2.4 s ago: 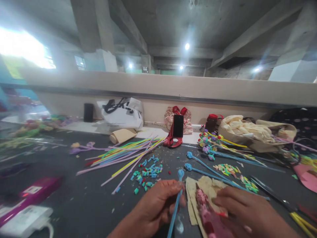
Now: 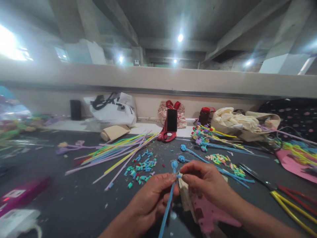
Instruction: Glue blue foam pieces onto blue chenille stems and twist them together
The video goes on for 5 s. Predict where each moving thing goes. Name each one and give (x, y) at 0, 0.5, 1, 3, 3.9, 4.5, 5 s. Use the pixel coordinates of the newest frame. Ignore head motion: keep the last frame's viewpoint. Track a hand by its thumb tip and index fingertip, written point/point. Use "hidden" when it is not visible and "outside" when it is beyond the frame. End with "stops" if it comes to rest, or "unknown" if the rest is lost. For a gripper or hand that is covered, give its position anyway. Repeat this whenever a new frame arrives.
blue chenille stem with flower head: (169, 200) (171, 204) (166, 211) (164, 204) (184, 214) (185, 212) (164, 209)
pink hot glue gun: (210, 210) (210, 210) (210, 210) (210, 210) (209, 209) (248, 172) (233, 176)
left hand: (179, 177)/(180, 186) (180, 180)/(179, 196) (180, 193)/(181, 202) (179, 184)/(180, 196) (188, 185)/(189, 196) (191, 186)/(191, 198) (178, 176)/(175, 191)
right hand: (185, 178)/(181, 176) (186, 181)/(186, 183) (191, 179)/(191, 181) (193, 173)/(188, 172) (227, 220)/(218, 211) (249, 182)/(241, 181) unknown

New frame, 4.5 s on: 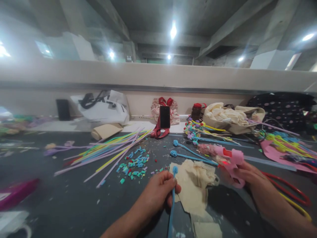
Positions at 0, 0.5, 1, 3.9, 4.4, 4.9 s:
blue chenille stem with flower head: (173, 202) (152, 200) (151, 200) (102, 191) (94, 188) (98, 188)
pink hot glue gun: (229, 161) (216, 166) (204, 170) (195, 194) stops
left hand: (179, 178)/(179, 188) (167, 169)/(163, 183) (165, 172)/(163, 182) (120, 151)/(121, 152) (108, 149)/(110, 151) (110, 149)/(113, 153)

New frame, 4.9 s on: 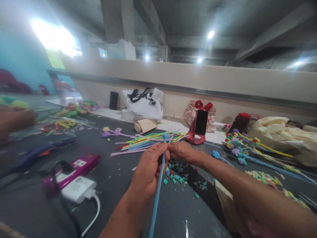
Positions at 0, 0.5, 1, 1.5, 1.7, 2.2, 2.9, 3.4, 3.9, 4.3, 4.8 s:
blue chenille stem with flower head: (159, 184) (187, 197) (193, 199) (192, 198) (191, 196) (191, 197) (186, 204) (183, 209) (183, 210) (183, 209) (189, 198)
small blue foam piece: hidden (194, 165) (198, 171) (201, 170) (199, 168) (200, 169) hidden hidden hidden hidden hidden
left hand: (168, 146)/(170, 151) (194, 163)/(191, 171) (200, 168)/(197, 182) (199, 168)/(200, 181) (197, 166)/(200, 177) (198, 168)/(199, 179) (203, 182)/(204, 189) (206, 185)/(205, 192) (206, 186)/(206, 194) (206, 185)/(205, 193) (204, 175)/(206, 183)
right hand: (173, 153)/(171, 155) (200, 170)/(198, 172) (205, 175)/(203, 179) (203, 173)/(204, 175) (202, 169)/(202, 173) (201, 171)/(202, 172) (213, 173)/(213, 175) (209, 176)/(208, 179) (208, 175)/(209, 179) (208, 175)/(207, 179) (242, 176)/(232, 177)

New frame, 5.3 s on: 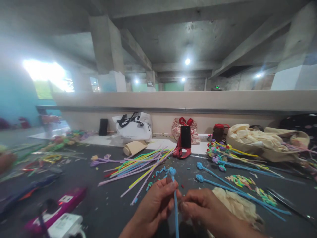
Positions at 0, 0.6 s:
right hand: (182, 209)/(181, 220) (169, 206)/(173, 217)

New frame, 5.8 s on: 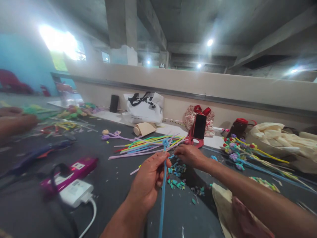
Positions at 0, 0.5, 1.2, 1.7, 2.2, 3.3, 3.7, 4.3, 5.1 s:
blue chenille stem with flower head: (164, 187) (166, 187) (224, 208) (238, 216) (245, 220) (244, 221) (238, 220) outside outside
small blue foam piece: hidden hidden (224, 185) (234, 195) (249, 206) (249, 207) hidden hidden hidden
left hand: (167, 155)/(169, 157) (169, 156)/(173, 162) (223, 182)/(220, 191) (236, 191)/(239, 211) (245, 200)/(252, 222) (246, 205)/(251, 217) (241, 205)/(245, 218) (247, 233)/outside outside
right hand: (180, 156)/(175, 157) (179, 156)/(176, 157) (230, 192)/(230, 193) (244, 200)/(240, 204) (255, 209)/(252, 211) (254, 209)/(256, 213) (253, 210)/(251, 217) (263, 211)/(258, 215) (259, 222)/(258, 227)

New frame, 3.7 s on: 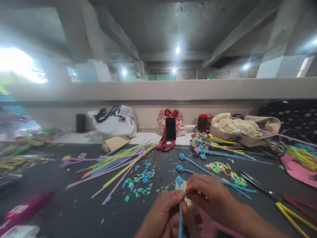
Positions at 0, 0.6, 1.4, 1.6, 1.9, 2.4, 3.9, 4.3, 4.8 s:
blue chenille stem with flower head: (180, 208) (181, 225) (180, 232) (180, 232) (179, 231) (177, 210) (172, 201) (172, 207) (171, 204)
left hand: (184, 193)/(186, 203) (190, 216)/(192, 229) (190, 223)/(191, 237) (190, 223)/(192, 234) (189, 221)/(191, 231) (185, 196)/(186, 206) (171, 183)/(174, 193) (172, 183)/(175, 194) (170, 191)/(178, 194)
right hand: (188, 194)/(188, 201) (196, 193)/(195, 197) (196, 203)/(196, 207) (196, 204)/(196, 208) (196, 202)/(194, 206) (201, 172)/(194, 170) (189, 185)/(189, 195) (194, 196)/(200, 204) (161, 173)/(161, 176)

